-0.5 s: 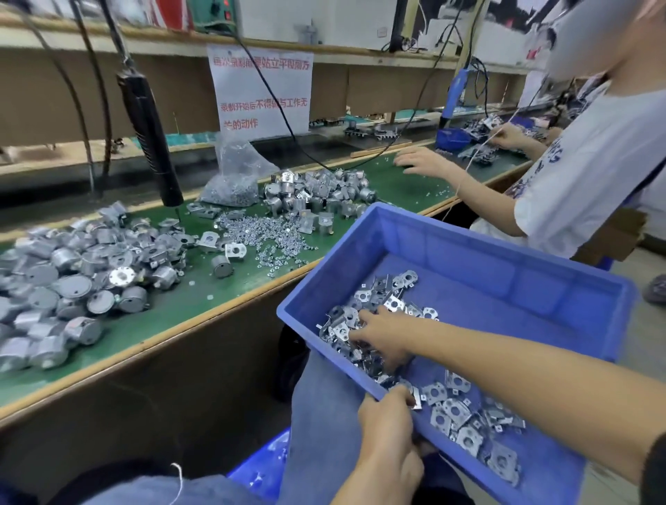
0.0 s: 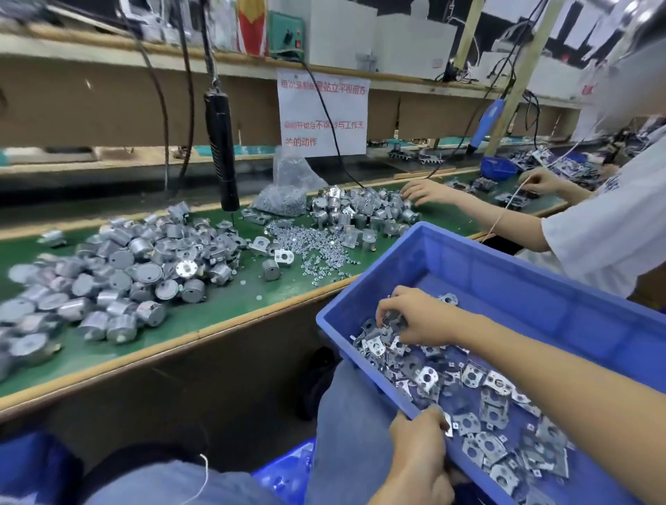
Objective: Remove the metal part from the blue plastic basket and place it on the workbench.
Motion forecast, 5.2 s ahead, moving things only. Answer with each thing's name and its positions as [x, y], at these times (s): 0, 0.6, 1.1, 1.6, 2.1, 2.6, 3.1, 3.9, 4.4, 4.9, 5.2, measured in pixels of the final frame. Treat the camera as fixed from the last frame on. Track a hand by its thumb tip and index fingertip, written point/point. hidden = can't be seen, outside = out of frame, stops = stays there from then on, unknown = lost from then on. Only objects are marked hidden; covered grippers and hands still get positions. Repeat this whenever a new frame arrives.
blue plastic basket: hidden hidden hidden [500, 379] [501, 374] [504, 373] [501, 365] [484, 363] [461, 350] [451, 339] [449, 335]
handful of metal brackets: hidden hidden hidden hidden [415, 364] [420, 373] [420, 373] [428, 357] [427, 338] [392, 289] [277, 218]

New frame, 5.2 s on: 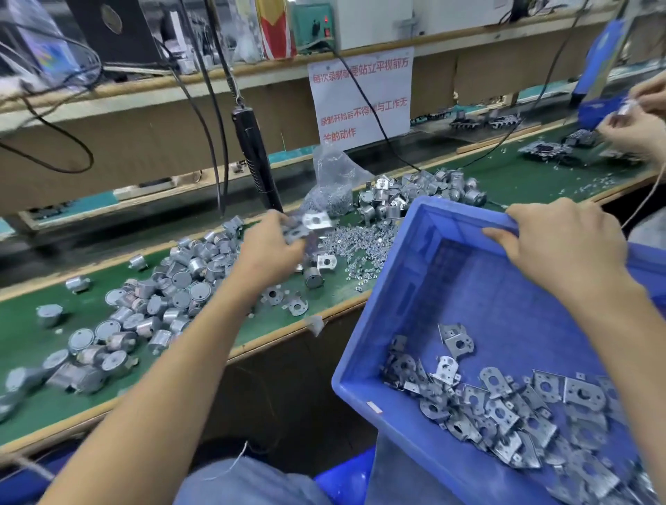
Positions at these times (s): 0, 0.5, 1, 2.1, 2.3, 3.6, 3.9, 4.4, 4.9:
blue plastic basket: [515, 349] [514, 352] [537, 356] [540, 363] [538, 364] [566, 369] [617, 391] [613, 465] [530, 402]
handful of metal brackets: [304, 226] [246, 244] hidden hidden hidden hidden hidden hidden hidden
handful of metal brackets: hidden [421, 376] [444, 378] [444, 371] [444, 369] hidden hidden hidden hidden
left hand: [306, 237]/[295, 225] [265, 262]/[244, 248] [448, 406]/[456, 354] [422, 376]/[426, 365] [426, 365]/[434, 355] [432, 289]/[414, 264] [469, 273]/[476, 248] [538, 343]/[550, 329] [476, 330]/[477, 319]
right hand: [489, 226]/[524, 232] [492, 229]/[533, 239] [491, 227]/[526, 229] [492, 229]/[524, 236] [493, 230]/[528, 238] [519, 229]/[557, 241] outside outside [623, 480]/[623, 483]

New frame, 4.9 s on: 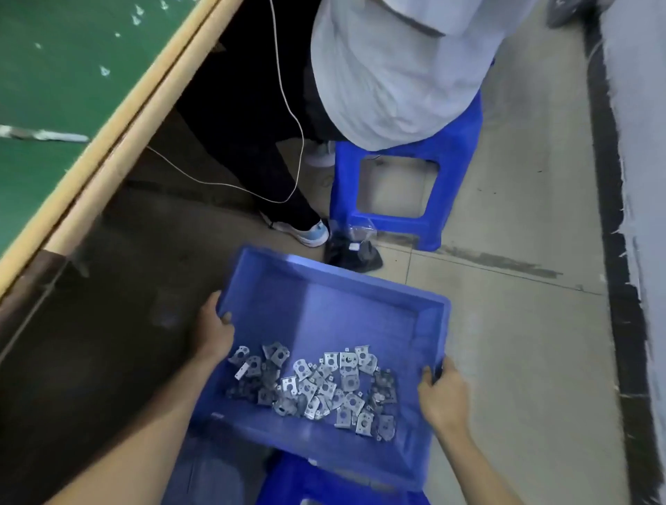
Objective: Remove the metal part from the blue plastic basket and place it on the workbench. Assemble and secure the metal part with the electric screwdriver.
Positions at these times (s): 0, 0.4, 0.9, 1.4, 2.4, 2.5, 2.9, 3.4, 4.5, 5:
blue plastic basket: [328, 364] [309, 313] [302, 315] [303, 318] [306, 324] [308, 324] [306, 323] [315, 329] hidden hidden
left hand: [228, 314]/[223, 294] [236, 326]/[223, 305] [199, 321]/[198, 312] [210, 336]/[190, 309] [218, 342]/[189, 312] [220, 343]/[189, 312] [219, 342]/[190, 307] [229, 350]/[197, 320] unknown
right hand: [428, 372]/[429, 376] [383, 314]/[383, 313] [385, 316]/[383, 314] [381, 322]/[384, 316] [385, 330]/[385, 326] [384, 332]/[386, 325] [382, 330]/[385, 326] [393, 333]/[395, 325] unknown

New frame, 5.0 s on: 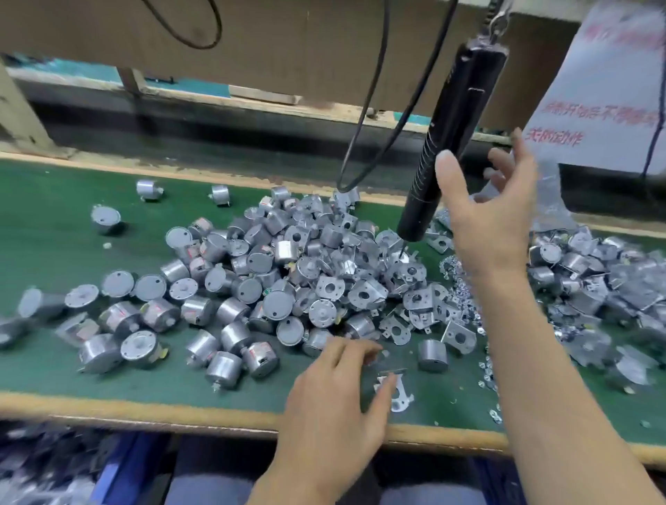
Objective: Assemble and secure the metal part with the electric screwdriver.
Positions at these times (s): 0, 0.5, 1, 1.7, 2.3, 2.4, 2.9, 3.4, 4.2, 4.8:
black electric screwdriver: [451, 141] [505, 131] [621, 207] [609, 238] [621, 254] [644, 259] outside [665, 328] [665, 332] outside
left hand: [399, 380]/[388, 353] [451, 381]/[428, 348] [441, 380]/[434, 353] [442, 381]/[428, 347] [444, 383]/[434, 344] [446, 383]/[433, 343] [444, 383]/[432, 350] [434, 383]/[429, 351] stops
right hand: [447, 156]/[508, 137] [488, 120]/[483, 129] [615, 194]/[524, 208] [624, 210]/[513, 253] [634, 216]/[521, 255] [653, 223]/[527, 253] outside/[558, 309] outside/[530, 306] outside/[529, 314] outside/[527, 312]

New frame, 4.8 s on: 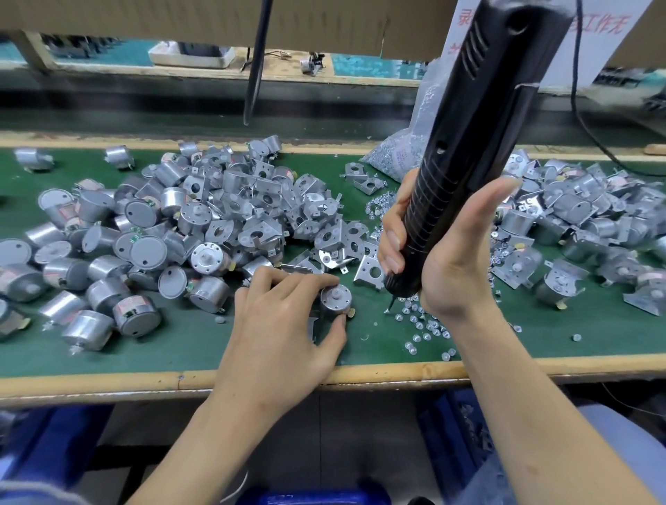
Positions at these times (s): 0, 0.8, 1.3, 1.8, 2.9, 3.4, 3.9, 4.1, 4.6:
black electric screwdriver: [470, 146] [452, 151] [440, 148] [415, 142] hidden hidden [386, 119] [385, 120] [451, 70]
metal bracket with round hole: [313, 328] [313, 328] [313, 328] [301, 331] [336, 292] stops
left hand: [341, 318]/[335, 285] [341, 318]/[335, 286] [338, 315]/[325, 279] [310, 353]/[316, 316] [338, 315]/[340, 272] [339, 313]/[341, 277] [343, 316]/[337, 289] [345, 318]/[335, 290] [350, 319]/[339, 274]
right hand: [510, 165]/[390, 202] [486, 164]/[376, 203] [477, 168]/[372, 206] [443, 148]/[356, 193] unknown

